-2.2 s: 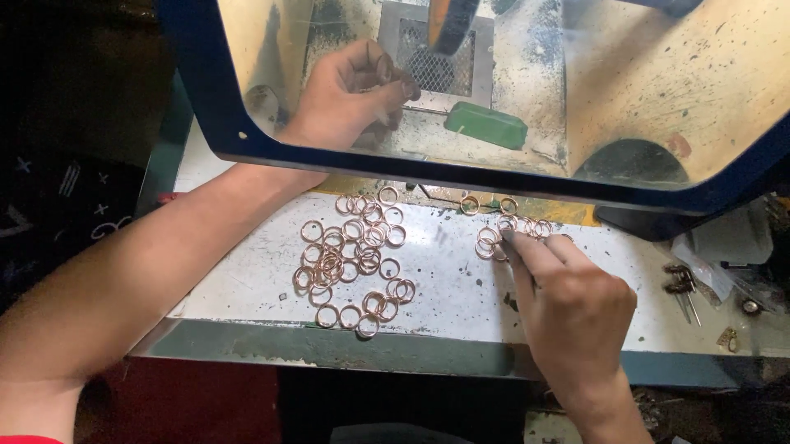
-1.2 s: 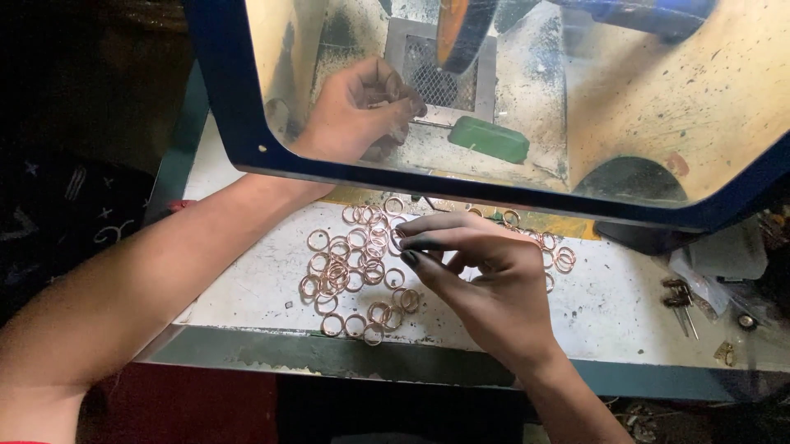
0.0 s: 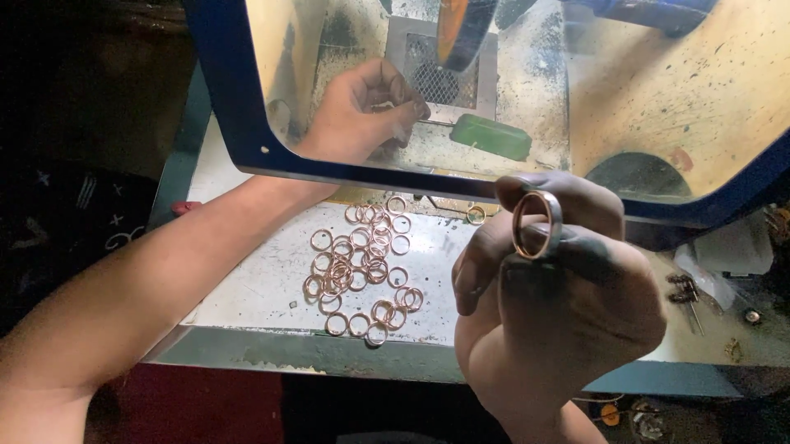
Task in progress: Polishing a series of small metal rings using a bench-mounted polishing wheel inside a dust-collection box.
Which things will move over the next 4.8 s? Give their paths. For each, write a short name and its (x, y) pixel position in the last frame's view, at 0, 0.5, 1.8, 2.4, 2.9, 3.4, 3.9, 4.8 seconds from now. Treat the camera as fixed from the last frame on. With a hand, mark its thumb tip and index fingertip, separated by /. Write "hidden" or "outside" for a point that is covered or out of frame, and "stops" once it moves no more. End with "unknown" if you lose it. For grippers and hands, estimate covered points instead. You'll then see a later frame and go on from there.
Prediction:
rose-gold metal ring: (536, 224) (509, 237) (429, 166) (439, 78) (444, 80) (437, 69) (448, 79) (451, 83)
left hand: (426, 108)/(406, 104) (423, 114)/(408, 104) (423, 111)/(430, 105) (441, 83)/(435, 71) (438, 79)/(440, 77) (436, 75)/(436, 60) (449, 80)/(405, 60) (447, 81)/(415, 54)
right hand: (515, 228)/(534, 245) (516, 223)/(503, 203) (430, 182)/(437, 174) (440, 86)/(440, 83) (454, 75)/(443, 76) (445, 73)/(441, 65) (454, 87)/(449, 78) (461, 86)/(464, 75)

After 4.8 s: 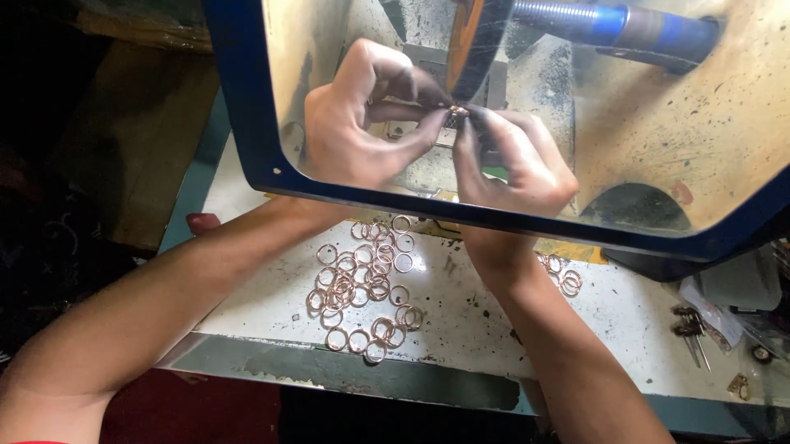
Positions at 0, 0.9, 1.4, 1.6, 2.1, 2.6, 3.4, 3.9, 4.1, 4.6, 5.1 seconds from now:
rose-gold metal ring: (456, 112) (454, 108) (449, 106) (440, 100) (457, 110) (439, 96) (441, 102) (457, 110) (455, 108) (446, 99) (452, 108)
left hand: (452, 110)/(421, 87) (447, 106)/(414, 88) (449, 105)/(393, 87) (444, 99)/(388, 84) (460, 112)/(401, 84) (439, 96)/(389, 78) (445, 104)/(389, 80) (455, 114)/(409, 73) (459, 108)/(403, 80) (446, 101)/(393, 64) (454, 109)/(404, 83)
right hand: (465, 115)/(468, 106) (458, 110)/(464, 102) (451, 107)/(447, 106) (443, 101)/(437, 102) (458, 116)/(456, 108) (444, 100)/(443, 99) (445, 102)/(443, 106) (460, 118)/(465, 105) (456, 113)/(453, 105) (450, 108)/(452, 99) (454, 111)/(451, 108)

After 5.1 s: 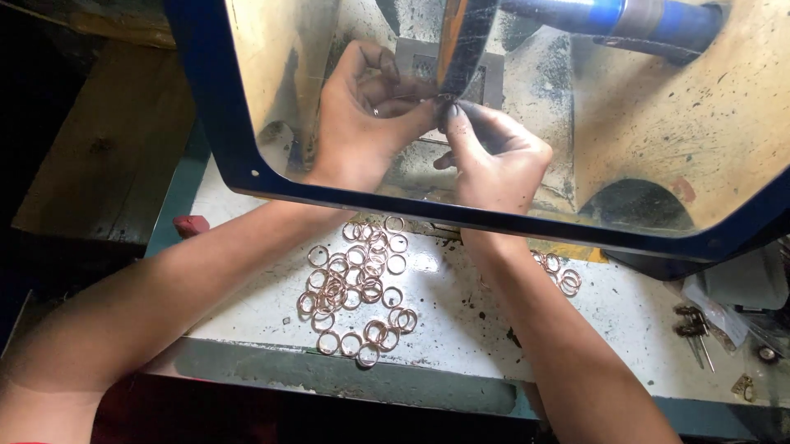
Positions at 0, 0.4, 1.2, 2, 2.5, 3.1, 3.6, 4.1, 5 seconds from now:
left hand: (446, 105)/(393, 78) (428, 98)/(377, 76) (439, 101)/(393, 81) (434, 103)/(450, 101) (437, 104)/(449, 99) (438, 106)/(451, 100) (439, 102)/(451, 99) (431, 103)/(439, 104) (437, 104)/(443, 109)
right hand: (447, 107)/(445, 104) (432, 91)/(434, 90) (440, 101)/(443, 97) (437, 123)/(448, 105) (424, 105)/(432, 93) (429, 112)/(439, 99) (423, 113)/(438, 94) (432, 112)/(442, 95) (438, 110)/(447, 99)

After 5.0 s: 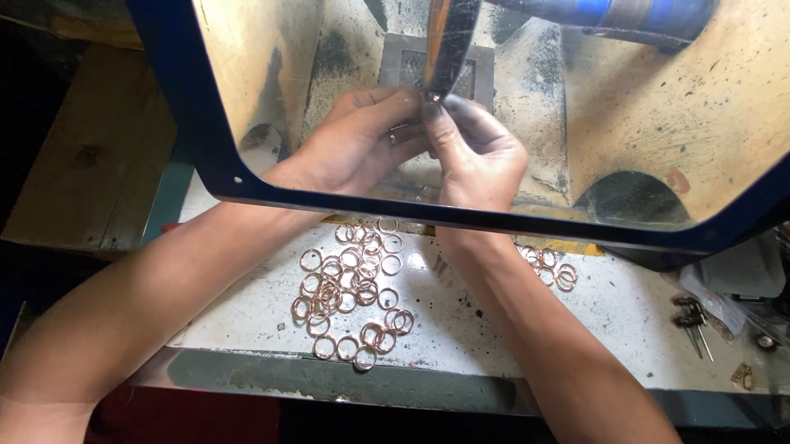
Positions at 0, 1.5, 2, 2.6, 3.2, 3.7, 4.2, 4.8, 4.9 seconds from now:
rose-gold metal ring: (433, 99) (435, 99) (432, 98) (424, 116) (430, 100) (426, 99) (421, 116) (430, 105) (430, 105)
left hand: (426, 102)/(433, 108) (424, 99)/(435, 101) (428, 98)/(443, 100) (414, 117)/(398, 77) (428, 106)/(362, 63) (416, 100)/(389, 81) (407, 130)/(397, 88) (428, 101)/(417, 86) (425, 102)/(408, 82)
right hand: (427, 109)/(436, 97) (426, 107)/(439, 100) (410, 101)/(419, 99) (431, 127)/(436, 117) (428, 114)/(427, 106) (421, 95)/(432, 88) (433, 124)/(431, 110) (432, 113)/(426, 112) (436, 111)/(429, 117)

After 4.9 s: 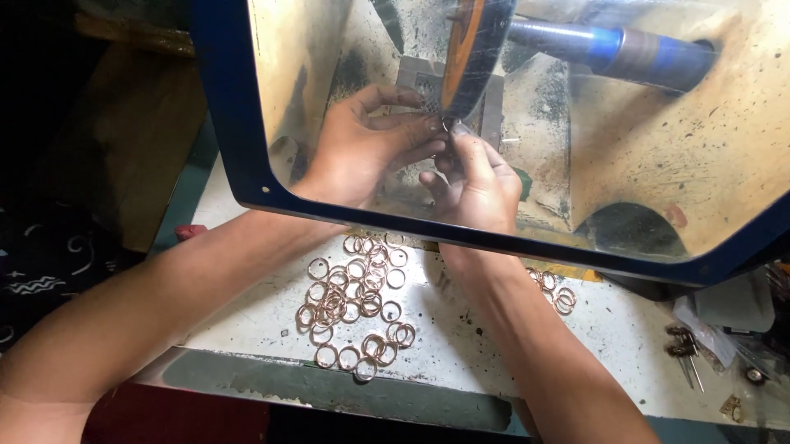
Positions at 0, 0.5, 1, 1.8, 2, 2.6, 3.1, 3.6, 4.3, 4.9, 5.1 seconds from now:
left hand: (442, 124)/(426, 104) (433, 122)/(408, 97) (437, 123)/(408, 96) (425, 143)/(427, 125) (425, 135)/(428, 118) (439, 114)/(438, 109) (445, 120)/(444, 115) (439, 123)/(435, 107) (448, 119)/(414, 99) (440, 118)/(412, 102) (444, 118)/(413, 107)
right hand: (451, 132)/(443, 137) (446, 127)/(443, 128) (448, 134)/(445, 141) (435, 144)/(447, 142) (434, 141)/(454, 125) (436, 121)/(440, 117) (444, 123)/(449, 117) (438, 129)/(445, 120) (439, 123)/(448, 120) (436, 118)/(447, 120) (433, 120)/(443, 122)

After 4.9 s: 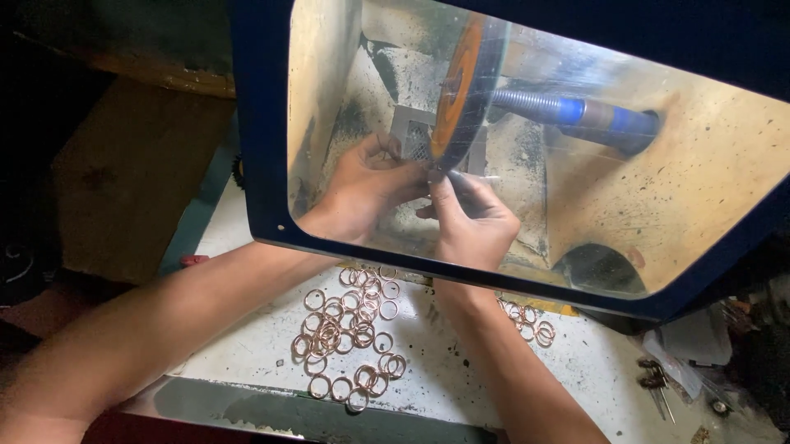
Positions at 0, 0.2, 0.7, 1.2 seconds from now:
left hand: (434, 167)/(409, 152) (438, 167)/(410, 155) (429, 171)/(397, 158) (430, 189)/(401, 168)
right hand: (431, 168)/(440, 168) (429, 169)/(436, 170) (435, 177)/(437, 173) (438, 194)/(441, 179)

